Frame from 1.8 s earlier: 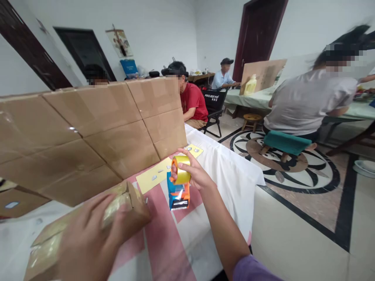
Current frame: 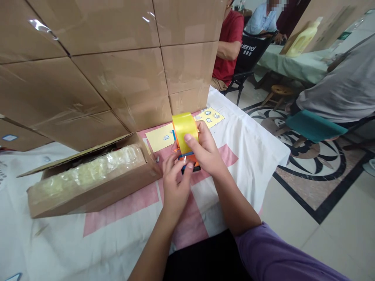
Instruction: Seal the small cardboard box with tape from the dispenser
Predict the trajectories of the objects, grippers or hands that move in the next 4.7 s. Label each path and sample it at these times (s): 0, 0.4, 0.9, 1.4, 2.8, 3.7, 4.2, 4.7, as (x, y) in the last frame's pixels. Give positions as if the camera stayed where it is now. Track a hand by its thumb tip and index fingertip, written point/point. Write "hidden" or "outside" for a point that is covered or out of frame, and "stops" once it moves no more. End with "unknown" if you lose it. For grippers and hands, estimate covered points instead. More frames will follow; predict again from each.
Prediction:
orange and blue tape dispenser with yellow roll: (186, 142) (189, 141) (196, 143) (204, 139) (206, 136) (197, 141) (192, 149) (190, 150)
strip of clear tape: hidden (189, 165) (196, 169) (203, 178) (203, 177) (199, 181) (194, 179) (193, 180)
left hand: (192, 165)/(193, 163) (188, 168)/(194, 174) (198, 174)/(202, 182) (206, 188)/(212, 194) (204, 187)/(207, 194) (201, 193)/(206, 203) (195, 184)/(196, 197) (195, 186)/(197, 194)
right hand: (185, 134)/(188, 133) (187, 128)/(192, 128) (192, 124)/(200, 124) (206, 119)/(209, 120) (200, 124)/(211, 119) (187, 127)/(197, 123) (181, 139)/(188, 135) (183, 149)/(185, 147)

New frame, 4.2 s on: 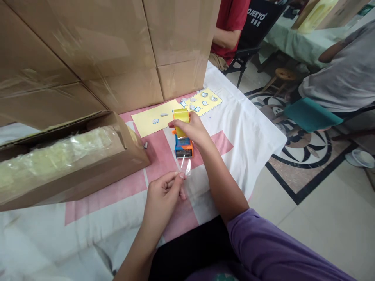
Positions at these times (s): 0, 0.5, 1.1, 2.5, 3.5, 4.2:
orange and blue tape dispenser with yellow roll: (183, 134) (180, 135) (186, 124) (171, 134) (167, 137) (169, 138)
strip of clear tape: (184, 167) (183, 168) (180, 166) (170, 174) stops
left hand: (184, 173)/(185, 186) (184, 175)/(186, 183) (178, 174)/(182, 180) (168, 169)/(167, 188) (164, 169)/(165, 188) (162, 170)/(168, 188)
right hand: (170, 122)/(179, 118) (172, 134)/(175, 132) (184, 104)/(182, 107) (172, 99)/(168, 115) (166, 103)/(164, 117) (169, 101)/(165, 119)

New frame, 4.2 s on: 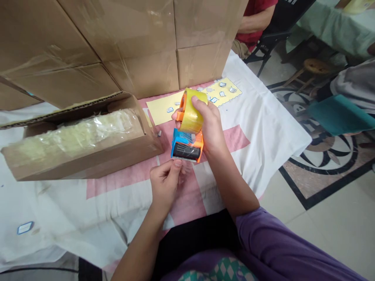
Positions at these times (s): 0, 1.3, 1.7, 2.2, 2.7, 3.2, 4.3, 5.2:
orange and blue tape dispenser with yellow roll: (190, 126) (188, 127) (186, 128) (183, 128) (184, 128) (182, 129) (183, 130) (186, 127)
left hand: (179, 159)/(182, 177) (185, 161)/(181, 173) (182, 160)/(181, 171) (183, 161)/(178, 175) (186, 161)/(178, 174) (183, 161)/(174, 176) stops
right hand: (196, 85)/(187, 106) (193, 92)/(186, 105) (191, 88)/(183, 107) (191, 90)/(184, 107) (194, 87)/(184, 107) (192, 88)/(181, 109) (193, 89)/(181, 109) (197, 89)/(189, 104)

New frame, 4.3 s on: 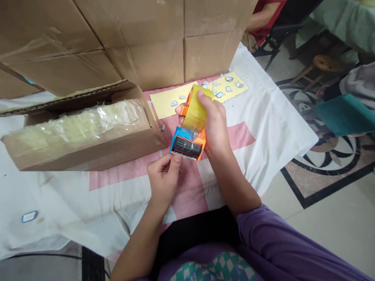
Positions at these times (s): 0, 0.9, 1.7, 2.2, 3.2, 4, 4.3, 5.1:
orange and blue tape dispenser with yellow roll: (192, 123) (195, 121) (194, 120) (201, 116) hidden (236, 108) stops
small cardboard box: (85, 130) (85, 130) (85, 130) (85, 130) (85, 130) (85, 130) (85, 130) (100, 137)
strip of clear tape: (183, 162) (185, 160) (184, 159) (183, 161) (176, 160) (160, 142) (175, 133) hidden
left hand: (179, 154)/(177, 173) (186, 155)/(179, 171) (184, 155)/(177, 172) (180, 151)/(175, 170) (177, 152)/(166, 135) (164, 161)/(137, 135) (168, 161)/(157, 138) (123, 144)/(104, 114)
right hand: (205, 80)/(189, 102) (208, 80)/(197, 97) (201, 83)/(198, 97) (217, 72)/(205, 92) unknown

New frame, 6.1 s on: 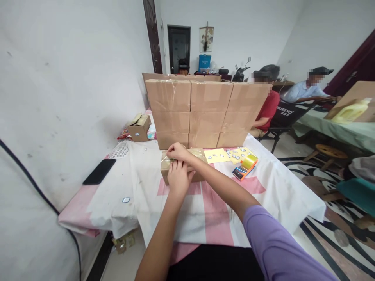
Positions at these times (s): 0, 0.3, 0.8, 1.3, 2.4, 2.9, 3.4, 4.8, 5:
small blue-edged white sticker: hidden hidden hidden hidden hidden (249, 155) (248, 153) (257, 147) (256, 147)
left hand: (191, 171)/(187, 161) (191, 170)/(187, 160) (173, 172)/(172, 162) (173, 176)/(172, 165) (173, 179)/(168, 165) unknown
right hand: (167, 155)/(167, 157) (168, 156)/(167, 157) (168, 155)/(167, 156) (167, 152)/(175, 150) (250, 157)/(249, 155) (252, 154)/(249, 155) (250, 154)/(249, 155) (256, 148)/(257, 146) (256, 149)/(258, 148)

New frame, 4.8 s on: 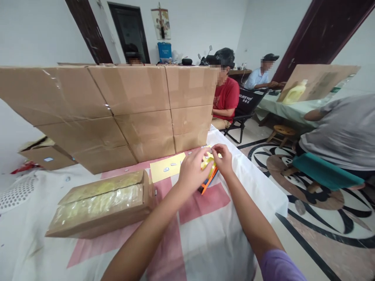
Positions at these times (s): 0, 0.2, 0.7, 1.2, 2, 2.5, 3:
small blue-edged white sticker: (212, 151) (213, 149) (213, 149) (217, 148) (223, 153) (225, 155) (162, 176)
left hand: (207, 163)/(210, 155) (213, 152)/(214, 145) (213, 152)/(213, 146) (203, 149)/(205, 148) (216, 154)/(213, 150) (192, 137)/(189, 137) (39, 236)/(37, 237)
right hand: (213, 150)/(215, 148) (213, 152)/(215, 150) (215, 148)/(220, 148) (219, 147)/(222, 148) (226, 152)/(226, 150) (229, 153)/(231, 149) (165, 178)/(164, 172)

